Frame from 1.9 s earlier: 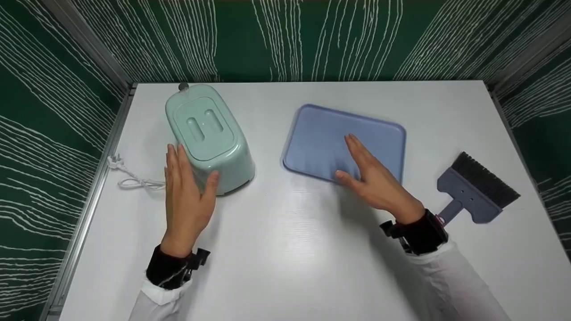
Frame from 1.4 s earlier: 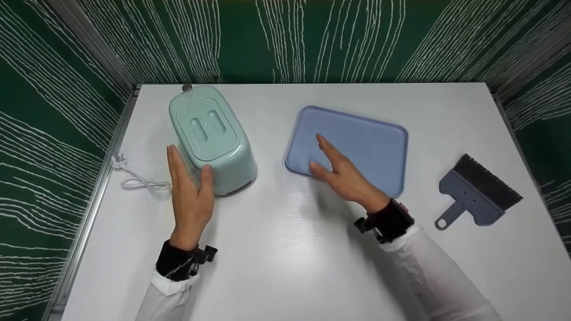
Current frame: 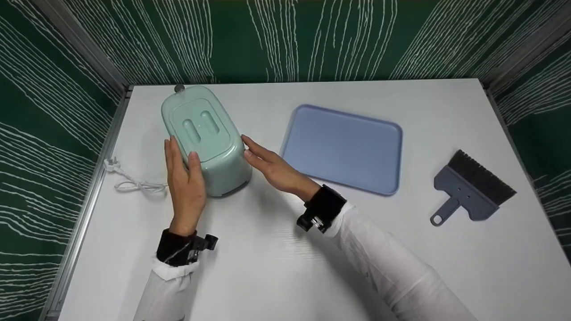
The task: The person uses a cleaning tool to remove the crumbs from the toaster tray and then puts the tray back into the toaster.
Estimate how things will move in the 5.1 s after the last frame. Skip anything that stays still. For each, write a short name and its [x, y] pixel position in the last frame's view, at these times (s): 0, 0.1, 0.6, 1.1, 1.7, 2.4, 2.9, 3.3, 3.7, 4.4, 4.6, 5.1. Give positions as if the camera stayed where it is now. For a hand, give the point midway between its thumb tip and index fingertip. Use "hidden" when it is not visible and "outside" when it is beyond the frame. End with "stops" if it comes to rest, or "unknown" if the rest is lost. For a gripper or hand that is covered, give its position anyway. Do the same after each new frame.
mint green toaster: [207, 141] [207, 141] [207, 141] [209, 146] [214, 154] [217, 161] [219, 164] stops
right hand: [256, 142] [254, 142] [253, 143] [256, 149] [263, 157] [269, 165] [272, 168] [273, 170] [273, 172] [280, 183] [281, 189] [269, 208]

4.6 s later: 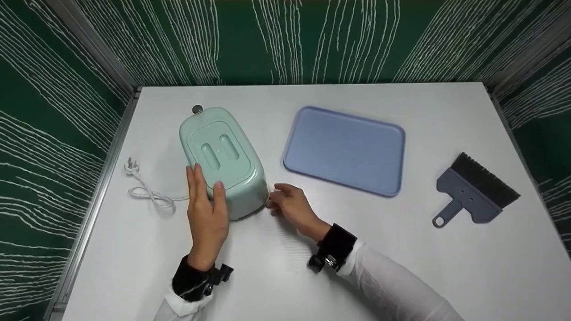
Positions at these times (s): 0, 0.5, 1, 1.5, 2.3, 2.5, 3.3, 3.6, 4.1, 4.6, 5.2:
right hand: [284, 189] [271, 207] [266, 211] [266, 212] [268, 210] [267, 210] [268, 210] [268, 210] [269, 210] [271, 216] [274, 216]

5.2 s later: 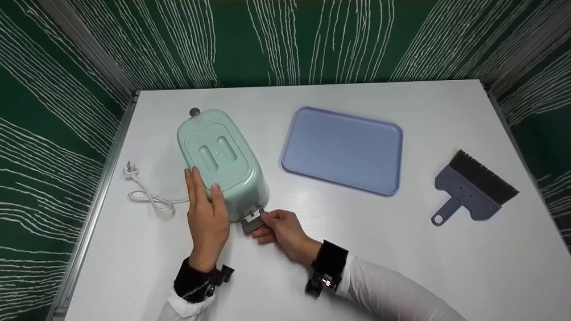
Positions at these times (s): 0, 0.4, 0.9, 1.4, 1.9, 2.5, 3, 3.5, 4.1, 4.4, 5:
metal crumb tray with gray handle: [253, 220] [254, 222] [255, 223] [256, 225] [259, 226] [260, 229] [263, 231] [264, 234] [265, 236] [267, 237] [270, 239]
right hand: [273, 217] [275, 220] [275, 223] [277, 226] [281, 231] [284, 236] [288, 240] [293, 245] [296, 248] [298, 250] [303, 255]

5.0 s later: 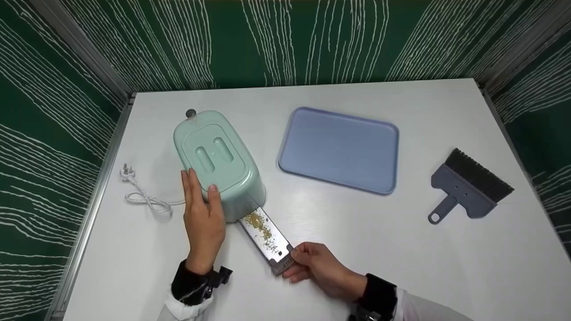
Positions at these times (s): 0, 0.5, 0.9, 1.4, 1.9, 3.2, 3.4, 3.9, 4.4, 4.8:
metal crumb tray with gray handle: [268, 240] [270, 242] [273, 244] [276, 246] [287, 238] [312, 201] [318, 189] [323, 174] [321, 165] [318, 161]
left hand: [213, 175] [213, 175] [213, 175] [212, 176] [213, 175] [224, 176] [234, 178] [278, 199] [313, 195] [329, 201]
right hand: [301, 255] [306, 257] [309, 260] [314, 263] [324, 259] [346, 228] [349, 218] [352, 206] [347, 198] [346, 199]

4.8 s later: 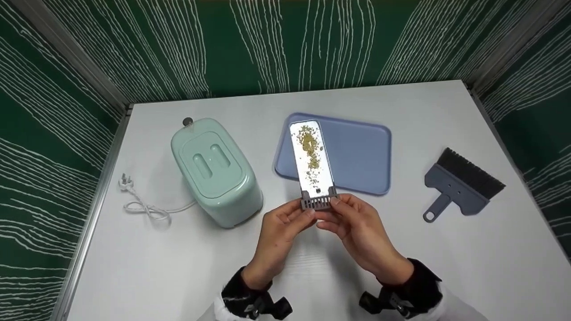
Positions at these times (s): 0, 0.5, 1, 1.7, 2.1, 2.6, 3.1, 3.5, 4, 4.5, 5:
metal crumb tray with gray handle: [312, 164] [315, 164] [315, 163] [309, 159] [303, 155] [304, 157] [303, 159] [299, 157] stops
blue plastic tray: [334, 153] [334, 153] [334, 153] [334, 153] [334, 153] [334, 153] [334, 153] [334, 153] [333, 159] [332, 163] [332, 170]
left hand: [324, 203] [324, 197] [317, 193] [299, 183] [292, 179] [290, 178] [287, 176] [284, 174] stops
right hand: [340, 200] [338, 202] [337, 206] [367, 186] [384, 174] [397, 166] [402, 160] [402, 163] [398, 175] [393, 185] [390, 199]

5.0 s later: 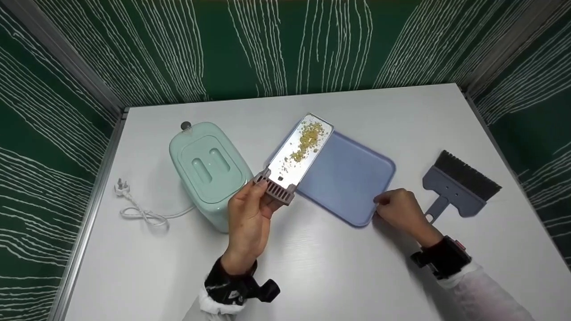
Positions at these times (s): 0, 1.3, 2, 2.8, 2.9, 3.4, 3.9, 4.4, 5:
metal crumb tray with gray handle: [296, 158] [300, 156] [303, 157] [306, 160] [306, 160] [308, 165] [308, 165] [313, 166] [314, 169]
blue plastic tray: [332, 172] [331, 192] [338, 202] [338, 210] [339, 211] [339, 217] stops
right hand: [389, 202] [371, 237] [362, 256] [351, 270] [350, 271] [348, 278] [347, 285] [348, 287] [413, 219]

